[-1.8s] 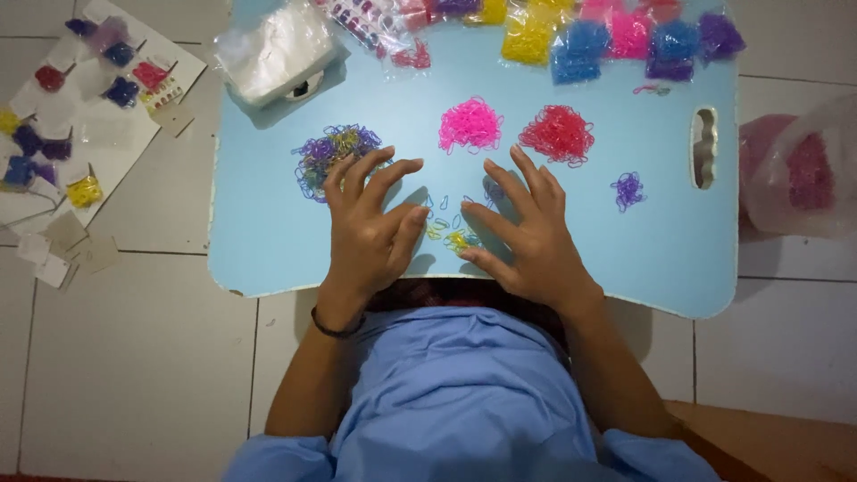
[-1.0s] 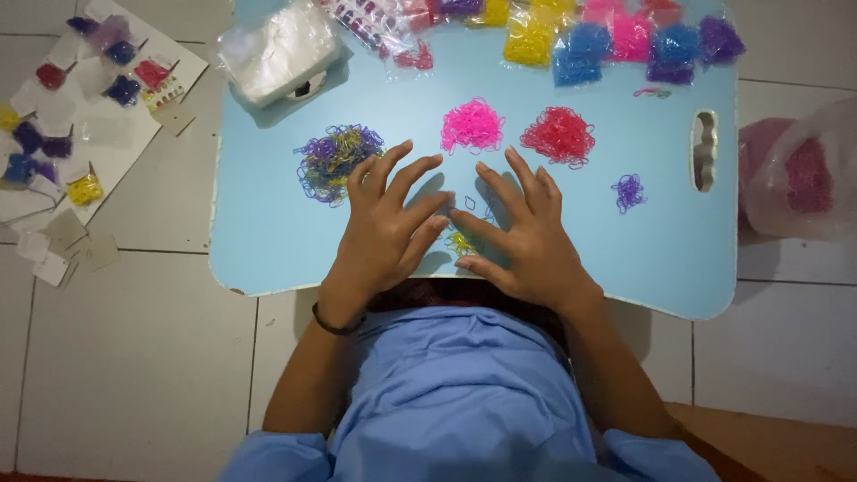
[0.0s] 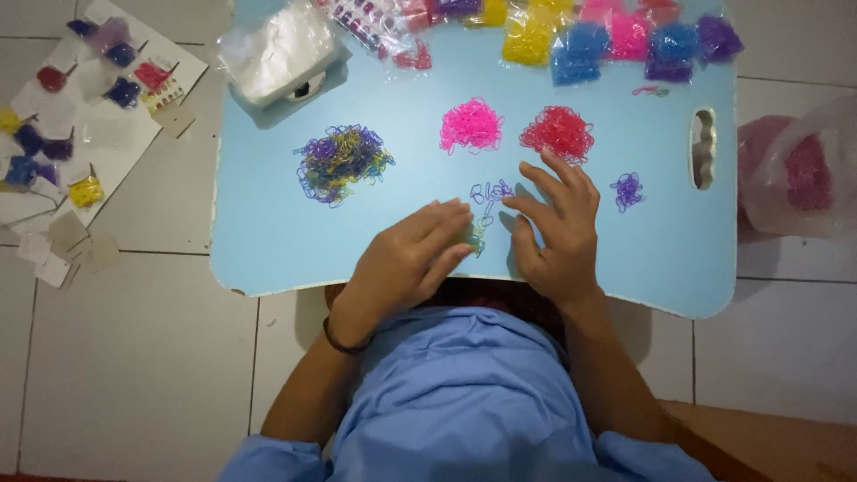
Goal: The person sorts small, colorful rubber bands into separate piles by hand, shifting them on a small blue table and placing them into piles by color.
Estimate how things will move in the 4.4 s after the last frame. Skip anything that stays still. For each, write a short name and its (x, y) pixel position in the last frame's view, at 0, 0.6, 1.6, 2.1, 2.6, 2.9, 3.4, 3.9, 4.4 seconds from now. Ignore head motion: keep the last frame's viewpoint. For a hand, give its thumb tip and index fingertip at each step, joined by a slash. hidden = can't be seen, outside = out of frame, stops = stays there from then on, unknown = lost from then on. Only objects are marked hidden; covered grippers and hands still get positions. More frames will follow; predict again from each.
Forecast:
small bunch of yellow and blue rubber bands: (473, 238) (468, 238) hidden hidden hidden hidden (275, 232) stops
small bunch of mixed purple, yellow and blue rubber bands: hidden hidden hidden hidden hidden hidden (362, 202) (428, 220) (429, 216)
left hand: (470, 250)/(476, 216) (450, 239)/(466, 215) (444, 263)/(449, 243) (296, 247)/(312, 234) (300, 210)/(292, 184) (348, 188)/(304, 161) (363, 206)/(359, 202) (421, 215)/(414, 196) (429, 218)/(418, 213)
right hand: (519, 209)/(503, 201) (521, 223)/(493, 222) (528, 213)/(503, 213) stops

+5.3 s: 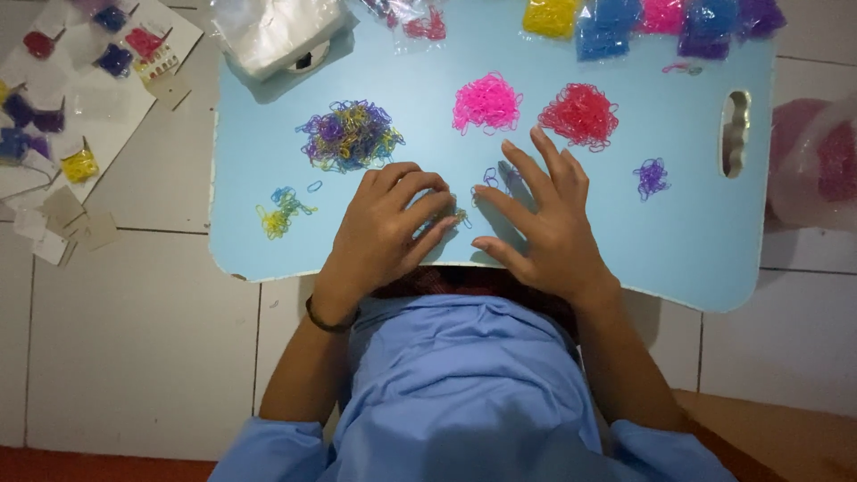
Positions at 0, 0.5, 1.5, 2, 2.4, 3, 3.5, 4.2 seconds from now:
left hand: (452, 217)/(456, 199) (467, 231)/(466, 210) (453, 214)/(447, 204) (453, 216)/(450, 199) (452, 215)/(452, 197) (456, 218)/(449, 205) stops
right hand: (468, 241)/(474, 191) (465, 236)/(471, 188) (463, 257)/(465, 202) (459, 261)/(458, 195) (458, 262)/(457, 192) (458, 258)/(458, 193) (461, 250)/(465, 186) (461, 247)/(463, 181)

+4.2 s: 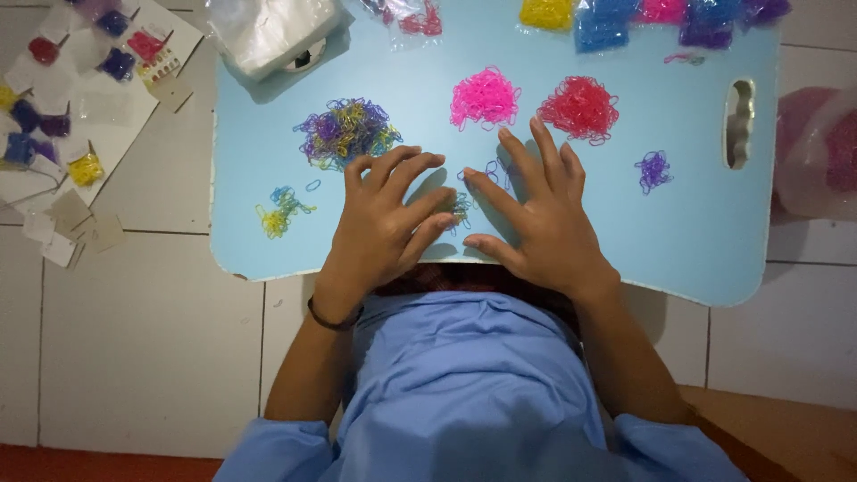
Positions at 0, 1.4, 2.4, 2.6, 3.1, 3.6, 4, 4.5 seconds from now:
right hand: (461, 242)/(463, 175) (468, 245)/(474, 204) (459, 258)/(458, 193) (460, 251)/(459, 192) (460, 254)/(460, 199) (466, 255)/(468, 201) (464, 256)/(467, 204) (466, 243)/(473, 197)

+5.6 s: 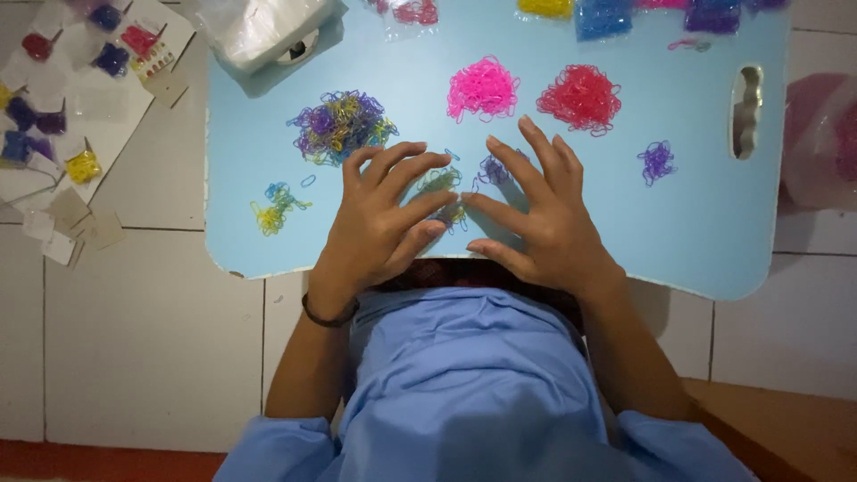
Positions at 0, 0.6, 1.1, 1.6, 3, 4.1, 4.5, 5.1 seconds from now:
left hand: (450, 225)/(457, 198) (460, 248)/(464, 223) (465, 248)/(462, 222) (463, 234)/(459, 210) (452, 223)/(455, 193) (441, 216)/(445, 195) (446, 222)/(445, 218) (449, 221)/(446, 213)
right hand: (463, 247)/(465, 198) (464, 244)/(467, 208) (466, 240)/(471, 208) (469, 240)/(468, 214) (463, 243)/(471, 203) (464, 245)/(469, 198) (460, 253)/(461, 201) (458, 264)/(457, 211)

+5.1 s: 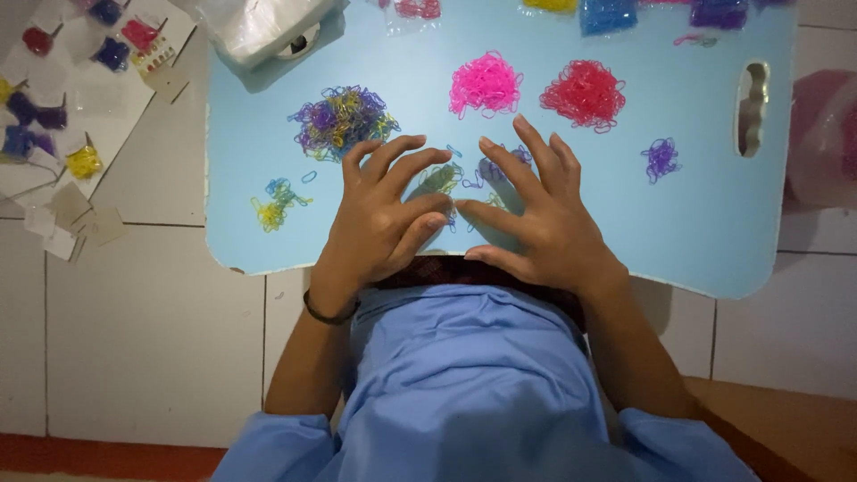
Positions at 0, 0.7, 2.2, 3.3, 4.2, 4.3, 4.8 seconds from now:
left hand: (451, 217)/(449, 208) (453, 219)/(459, 204) (452, 216)/(444, 210) (438, 210)/(437, 202) (419, 199)/(425, 203) (411, 192)/(416, 206) (438, 212)/(440, 216)
right hand: (461, 260)/(459, 207) (463, 260)/(473, 223) (462, 246)/(464, 190) (456, 300)/(431, 223) (453, 272)/(442, 204) stops

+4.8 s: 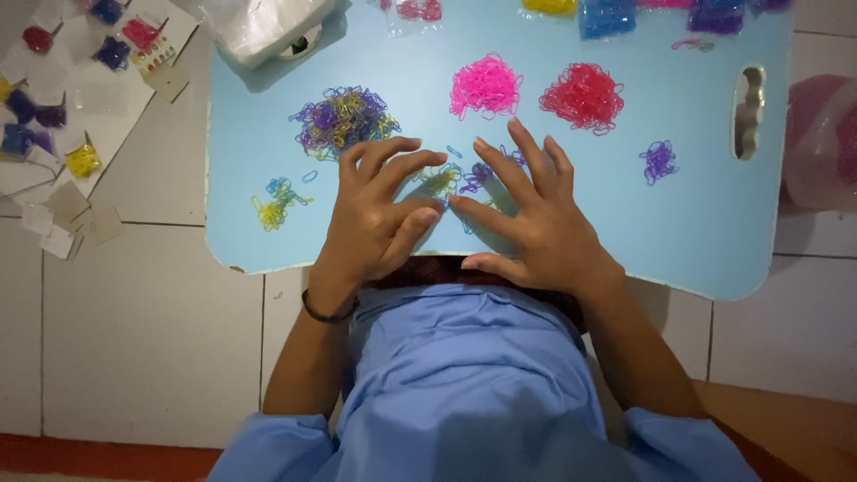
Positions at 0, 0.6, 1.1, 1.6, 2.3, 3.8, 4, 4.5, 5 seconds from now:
left hand: (441, 212)/(443, 216) (444, 211)/(450, 207) (443, 209)/(442, 208) (453, 226)/(456, 213) (457, 213)/(456, 189) (456, 205)/(442, 194) (456, 204)/(445, 194) (457, 198)/(447, 191) (459, 195)/(453, 187)
right hand: (455, 267)/(449, 201) (454, 273)/(448, 214) (457, 264)/(459, 207) (454, 271)/(449, 216) (461, 241)/(472, 199) (487, 196)/(504, 164) (506, 177)/(511, 156) (490, 163)/(484, 156) (596, 172)/(590, 167)

